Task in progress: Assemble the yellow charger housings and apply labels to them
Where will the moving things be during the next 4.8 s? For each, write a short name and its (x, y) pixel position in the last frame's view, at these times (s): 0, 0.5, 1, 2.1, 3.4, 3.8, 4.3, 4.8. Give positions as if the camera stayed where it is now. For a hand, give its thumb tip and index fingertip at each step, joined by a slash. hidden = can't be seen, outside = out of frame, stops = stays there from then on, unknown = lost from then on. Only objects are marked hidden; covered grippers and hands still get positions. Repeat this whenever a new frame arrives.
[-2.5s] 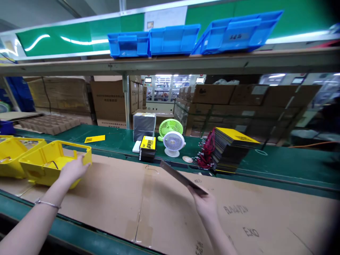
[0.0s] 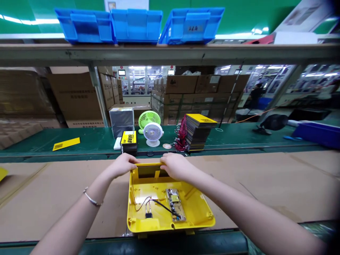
yellow charger housing: (167, 200) (167, 196) (159, 176) (160, 178) (175, 171) stops
yellow QR code panel with wire: (151, 171) (155, 168) (158, 164) (160, 167) (170, 162) stops
yellow label with black lettering: hidden hidden hidden (130, 135) (157, 206) (162, 205) (158, 194) (158, 196)
white 3M backing paper: hidden hidden hidden hidden (157, 206) (162, 205) (158, 199) (163, 184)
left hand: (136, 167)/(141, 166) (131, 165)/(138, 164) (144, 164)/(141, 153) (136, 143)/(132, 136) (164, 180)/(166, 170) (158, 179)/(181, 188) (149, 171)/(174, 173) (155, 175)/(171, 178)
right hand: (163, 166)/(165, 166) (173, 158)/(172, 161) (170, 163)/(170, 154) (166, 154)/(168, 155) (167, 164)/(167, 168) (174, 164)/(171, 166) (169, 172)/(167, 170) (169, 171)/(168, 172)

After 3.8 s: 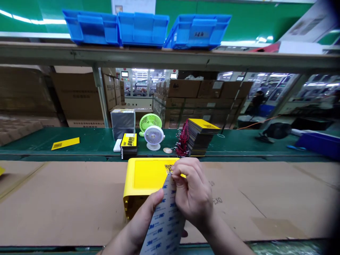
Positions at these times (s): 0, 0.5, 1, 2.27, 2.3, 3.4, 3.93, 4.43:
yellow charger housing: (142, 184) (142, 184) (142, 184) (142, 184) (142, 184) (160, 191) (162, 190) (162, 188)
yellow label with black lettering: (164, 220) (160, 207) (160, 209) (160, 190) (163, 192) (158, 171) (163, 172) (160, 173)
white 3M backing paper: (164, 220) (160, 212) (165, 196) hidden hidden hidden hidden hidden
left hand: (159, 190)/(183, 199) (151, 180)/(176, 183) (157, 185)/(173, 188) (134, 163)/(143, 149) (137, 164)/(144, 151) (153, 188)/(155, 167) (161, 192)/(160, 164) (147, 181)/(143, 159)
right hand: (178, 174)/(174, 177) (172, 183)/(170, 181) (172, 181)/(171, 183) unknown

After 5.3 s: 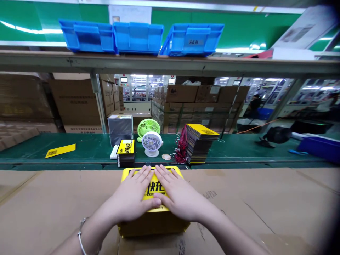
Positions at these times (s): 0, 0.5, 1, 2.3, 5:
yellow charger housing: (154, 209) (156, 200) (196, 190) (256, 164) hidden
left hand: (161, 201)/(155, 171) (120, 218)/(120, 191) (160, 194)/(163, 186) (158, 203)/(160, 200) (157, 203)/(159, 200)
right hand: (155, 195)/(154, 172) (185, 218)/(179, 212) (175, 220)/(167, 205) (149, 165)/(150, 161) unknown

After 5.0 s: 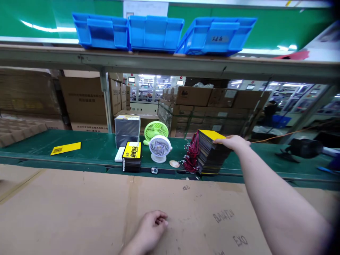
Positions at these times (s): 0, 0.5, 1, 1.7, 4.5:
yellow QR code panel with wire: hidden (215, 134) (216, 134) (202, 123) outside
left hand: (166, 222)/(168, 217) (166, 222)/(168, 218) (167, 223)/(168, 219) (169, 226)/(169, 218) outside

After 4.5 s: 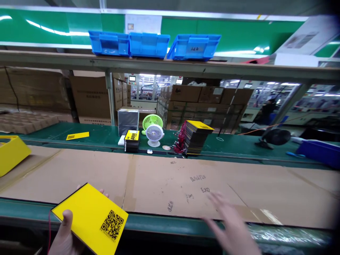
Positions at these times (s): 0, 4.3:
yellow QR code panel with wire: (91, 218) (199, 149)
right hand: (208, 219)/(211, 198) (204, 155)/(206, 154)

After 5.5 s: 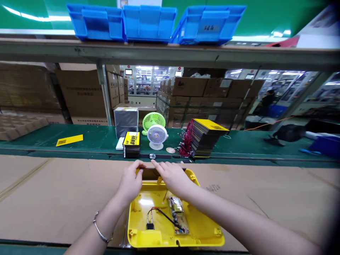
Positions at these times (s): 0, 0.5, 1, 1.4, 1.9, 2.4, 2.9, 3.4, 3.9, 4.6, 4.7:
yellow charger housing: (171, 211) (173, 212) (172, 215) (171, 213) (173, 216) (163, 188) (161, 191) (163, 194) (163, 194) (158, 176) (158, 176)
yellow QR code panel with wire: (152, 174) (151, 178) (144, 178) (157, 176) (162, 178) (162, 177) (161, 182) (163, 182) (164, 183) (158, 171) (158, 171)
yellow label with black lettering: (132, 139) (132, 139) (132, 139) (132, 139) (132, 139) (132, 139) (132, 139) (133, 138) (126, 145) (156, 228) (159, 231)
left hand: (142, 169)/(147, 167) (142, 167)/(145, 164) (143, 169)/(143, 173) (136, 173)/(141, 172) (137, 173)/(141, 171) (140, 200)/(146, 170) (144, 164)/(141, 164) (139, 148)/(137, 147) (121, 152)/(124, 151) (167, 197)/(164, 176) (171, 201)/(168, 181)
right hand: (164, 172)/(153, 160) (157, 175)/(160, 170) (151, 175)/(150, 176) (156, 190)/(144, 186) (183, 171)/(183, 174) (186, 193)/(186, 189) (175, 168)/(173, 163) (176, 161)/(176, 166) (175, 162)/(175, 167) (171, 187)/(167, 185) (171, 190)/(169, 192)

